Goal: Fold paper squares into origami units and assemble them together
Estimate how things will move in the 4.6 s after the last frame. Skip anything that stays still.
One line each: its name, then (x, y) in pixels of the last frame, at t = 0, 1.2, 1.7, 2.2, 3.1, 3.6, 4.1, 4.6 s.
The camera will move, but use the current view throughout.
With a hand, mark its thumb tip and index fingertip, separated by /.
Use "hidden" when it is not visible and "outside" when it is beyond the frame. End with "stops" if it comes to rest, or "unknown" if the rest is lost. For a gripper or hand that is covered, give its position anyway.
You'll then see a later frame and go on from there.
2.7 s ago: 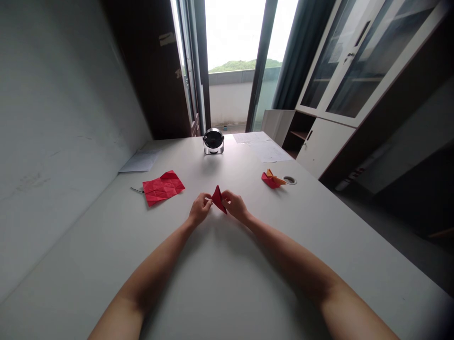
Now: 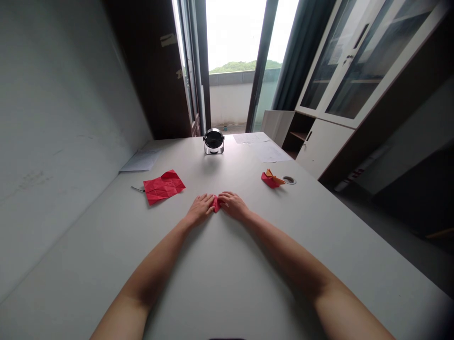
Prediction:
left hand: (215, 207)/(217, 198) (210, 205)/(213, 205) (211, 203)/(213, 204) (209, 203)/(213, 201) (213, 206)/(213, 206) (213, 204)/(216, 204) stops

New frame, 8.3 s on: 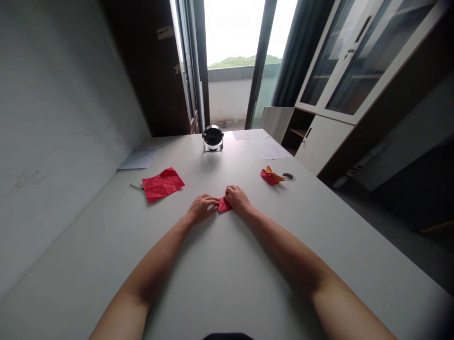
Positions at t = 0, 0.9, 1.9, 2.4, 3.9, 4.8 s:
folded red origami paper: (223, 205) (223, 203) (223, 206) (221, 198) (216, 192) (216, 197)
left hand: (217, 207)/(221, 206) (217, 209)/(218, 207) (215, 205)/(217, 203) (215, 201)/(215, 201) (213, 198)/(211, 197) (214, 198)/(216, 196)

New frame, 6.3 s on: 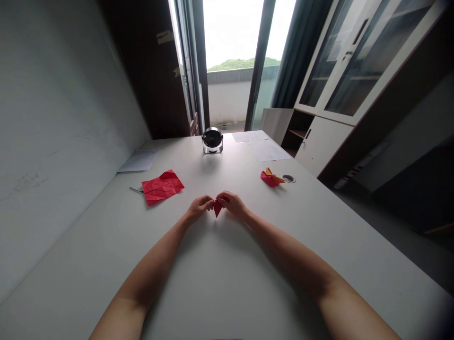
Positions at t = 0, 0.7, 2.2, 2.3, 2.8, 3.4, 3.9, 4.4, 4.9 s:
folded red origami paper: (217, 207) (218, 206) (216, 198) (216, 197) (213, 195) (216, 201) (217, 200) (218, 202) (216, 204)

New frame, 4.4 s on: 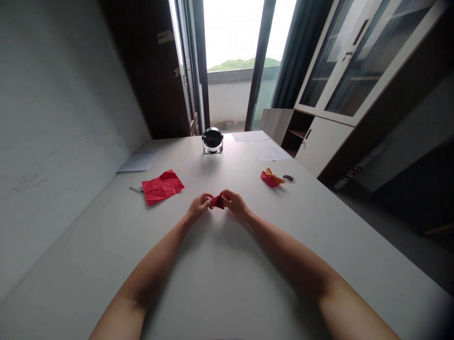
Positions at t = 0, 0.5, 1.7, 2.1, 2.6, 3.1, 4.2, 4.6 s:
left hand: (213, 200)/(214, 199) (214, 201)/(213, 200) (211, 199)/(211, 199) (214, 201)/(213, 202) (214, 201)/(213, 202) (213, 201)/(213, 203) (199, 192)/(200, 194) (201, 193)/(201, 195)

